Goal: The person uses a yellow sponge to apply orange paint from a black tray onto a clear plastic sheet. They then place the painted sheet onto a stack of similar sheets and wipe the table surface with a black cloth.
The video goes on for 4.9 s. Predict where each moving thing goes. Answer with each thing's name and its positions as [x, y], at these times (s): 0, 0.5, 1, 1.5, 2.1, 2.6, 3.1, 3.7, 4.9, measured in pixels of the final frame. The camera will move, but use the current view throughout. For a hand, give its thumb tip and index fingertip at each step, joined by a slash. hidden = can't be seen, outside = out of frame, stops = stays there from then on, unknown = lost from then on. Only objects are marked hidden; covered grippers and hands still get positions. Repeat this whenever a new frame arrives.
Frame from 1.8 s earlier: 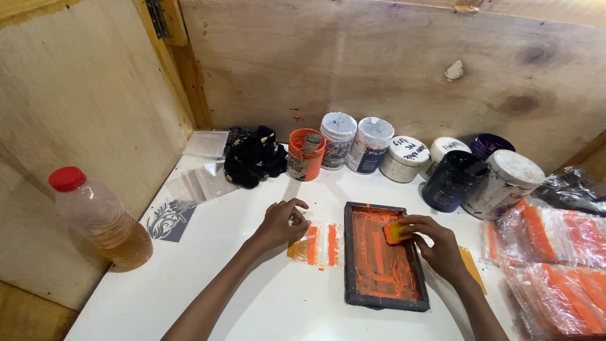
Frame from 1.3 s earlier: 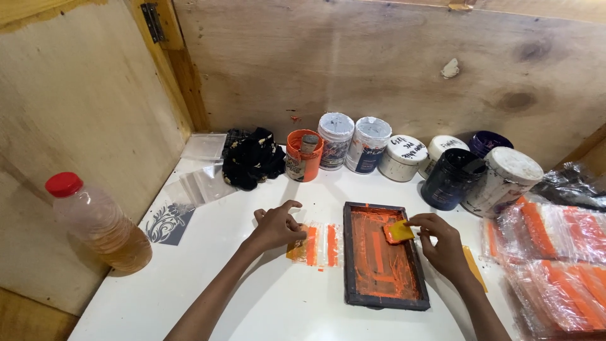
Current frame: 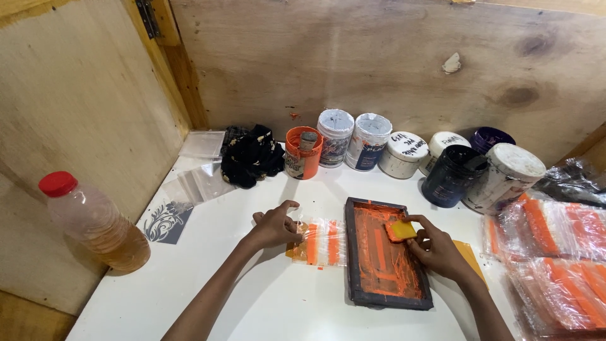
yellow squeegee sponge: [401, 231] [401, 230] [402, 230] [404, 230] [410, 221] [397, 229] stops
black screen frame with orange paint: [387, 253] [388, 252] [390, 250] [394, 249] [398, 241] [382, 252] stops
clear plastic sheet with orange stripes: [321, 242] [321, 243] [321, 243] [321, 242] [310, 240] stops
black patterned cloth: [252, 155] [252, 155] [252, 155] [252, 155] [252, 155] [252, 155] [252, 155] [252, 155] [243, 89]
left hand: [301, 239]/[299, 209] [303, 240]/[296, 209] [303, 241]/[297, 210] [304, 242]/[296, 209] [280, 231]/[276, 205] [279, 229]/[271, 203] [229, 206]/[210, 173] [193, 189]/[201, 174] [247, 76]/[233, 39]
right hand: [408, 241]/[403, 223] [414, 242]/[406, 219] [414, 242]/[405, 219] [415, 243]/[406, 221] [419, 231]/[413, 212] [407, 240]/[400, 218] stops

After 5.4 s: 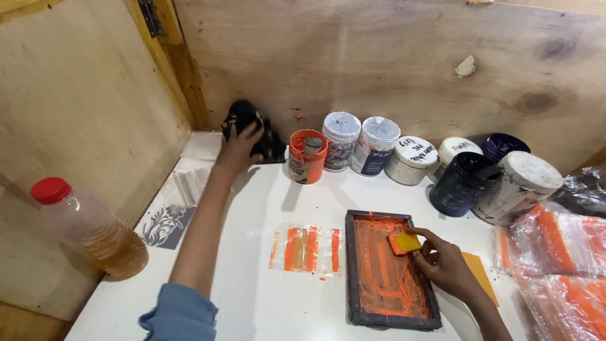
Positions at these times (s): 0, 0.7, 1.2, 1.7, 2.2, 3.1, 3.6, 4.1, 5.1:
yellow squeegee sponge: [404, 242] [404, 242] [402, 244] [402, 244] [403, 244] [402, 242] [430, 225] [411, 235] [404, 240]
black screen frame with orange paint: [390, 269] [390, 269] [390, 269] [390, 269] [390, 269] [390, 270] [419, 246] [396, 263] [391, 266]
black patterned cloth: [252, 134] [249, 74] [242, 151] stops
bunch of clear unprinted plastic bags: [192, 184] [192, 184] [192, 184] [198, 200] [203, 182] [182, 181] [186, 195] stops
left hand: [261, 157]/[262, 128] [229, 79]/[226, 76] [205, 160]/[206, 145] [202, 196]/[185, 184] [189, 163]/[190, 162] [169, 147]/[155, 143] [271, 211]/[273, 200] [267, 230]/[270, 224] [267, 224]/[274, 219]
right hand: [414, 253]/[406, 232] [414, 253]/[405, 231] [412, 255]/[404, 232] [413, 255]/[403, 233] [413, 255]/[403, 234] [412, 253]/[405, 230] [438, 242]/[434, 213] [425, 248]/[416, 224] [420, 253]/[409, 229]

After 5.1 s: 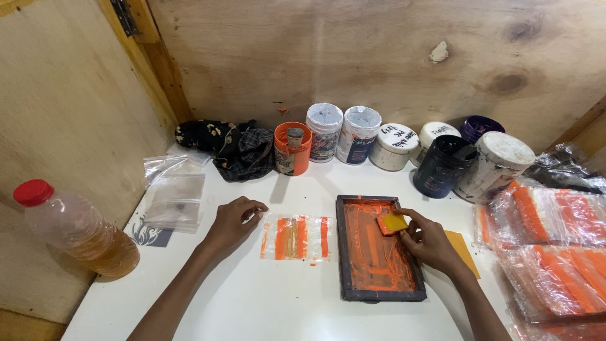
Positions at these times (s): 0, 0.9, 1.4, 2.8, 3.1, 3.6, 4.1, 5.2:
yellow squeegee sponge: [391, 223] [390, 223] [390, 222] [382, 205] [383, 208] [374, 223] [370, 238] [388, 237]
left hand: [257, 216]/[264, 211] [264, 215]/[270, 208] [364, 304]/[341, 251] [390, 336]/[385, 294] [339, 301]/[360, 294] [356, 295]/[346, 266] [352, 293]/[342, 269] [357, 295]/[349, 269]
right hand: [406, 234]/[395, 212] [402, 233]/[399, 211] [394, 224]/[400, 209] [380, 207]/[382, 202] [386, 209]/[377, 210] [374, 223]/[374, 223] [377, 239]/[372, 240] [394, 236]/[388, 234]

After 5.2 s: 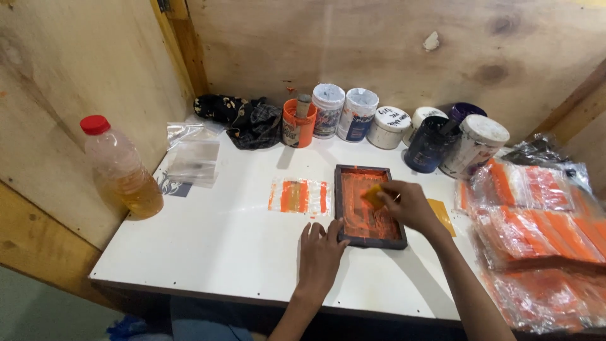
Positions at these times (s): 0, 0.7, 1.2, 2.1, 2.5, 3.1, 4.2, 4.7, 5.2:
yellow squeegee sponge: [375, 196] [351, 173] [352, 196] [373, 179] [363, 178] [362, 217] [383, 190] stops
left hand: [347, 242]/[340, 220] [345, 244]/[340, 220] [345, 245]/[338, 218] [346, 244]/[339, 220] [345, 245]/[338, 219] [346, 245]/[337, 220] [279, 177]/[281, 179] [275, 184]/[273, 171] [277, 189]/[273, 171]
right hand: [380, 195]/[376, 194] [356, 175]/[354, 175] [363, 194]/[352, 192] [376, 180]/[371, 174] [361, 178]/[360, 177] [371, 223]/[365, 214] [397, 187]/[384, 182] [399, 191]/[393, 178] [393, 202]/[389, 182]

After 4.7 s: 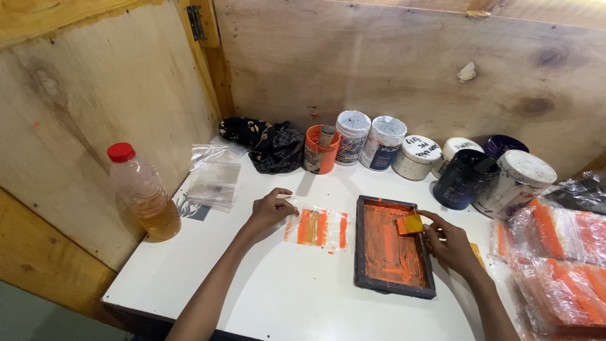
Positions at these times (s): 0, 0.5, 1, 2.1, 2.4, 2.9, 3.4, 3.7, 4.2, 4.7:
yellow squeegee sponge: [409, 224] [409, 225] [411, 224] [418, 217] [413, 223] [411, 225] [411, 224] [410, 224] [407, 219] [404, 206]
black screen frame with orange paint: [393, 246] [392, 246] [397, 244] [409, 232] [400, 243] [397, 246] stops
left hand: [294, 211]/[292, 196] [295, 216]/[293, 197] [296, 217]/[290, 198] [276, 211]/[273, 195] [278, 213]/[271, 195] [278, 211]/[270, 194] [294, 202]/[290, 185] [359, 273]/[365, 242] [367, 288]/[364, 248] [370, 290]/[367, 245]
right hand: [428, 227]/[420, 213] [420, 238]/[415, 216] [422, 239]/[414, 214] [426, 235]/[422, 208] [425, 240]/[417, 214] [425, 240]/[416, 216] [419, 235]/[421, 211] [415, 228]/[420, 215] [410, 217]/[413, 204] [409, 208]/[407, 198]

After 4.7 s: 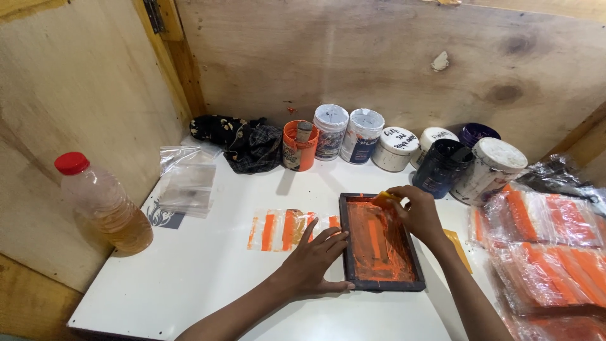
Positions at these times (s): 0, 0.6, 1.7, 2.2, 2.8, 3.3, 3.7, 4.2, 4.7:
yellow squeegee sponge: [384, 200] [375, 206] [374, 258] [381, 261] [395, 214] [397, 213] [396, 214] [401, 212] [404, 212]
black screen frame with orange paint: [380, 242] [380, 242] [380, 242] [380, 242] [380, 242] [380, 241] [379, 241] [392, 232] [397, 228]
clear plastic sheet with orange stripes: [298, 231] [298, 231] [298, 231] [298, 231] [298, 231] [297, 230] [298, 231] [305, 230] [293, 216]
left hand: [354, 288]/[350, 242] [354, 288]/[348, 242] [354, 289]/[347, 241] [355, 290]/[348, 240] [264, 200]/[259, 197] [266, 214]/[259, 206] [262, 220]/[253, 201] [264, 221]/[250, 203] [248, 196]/[247, 176]
right hand: [390, 201]/[387, 191] [384, 211]/[376, 205] [382, 261]/[378, 256] [391, 264]/[385, 257] [398, 209]/[402, 200] [402, 226]/[407, 197] [404, 230]/[399, 207] [408, 230]/[401, 203] [411, 229]/[404, 201]

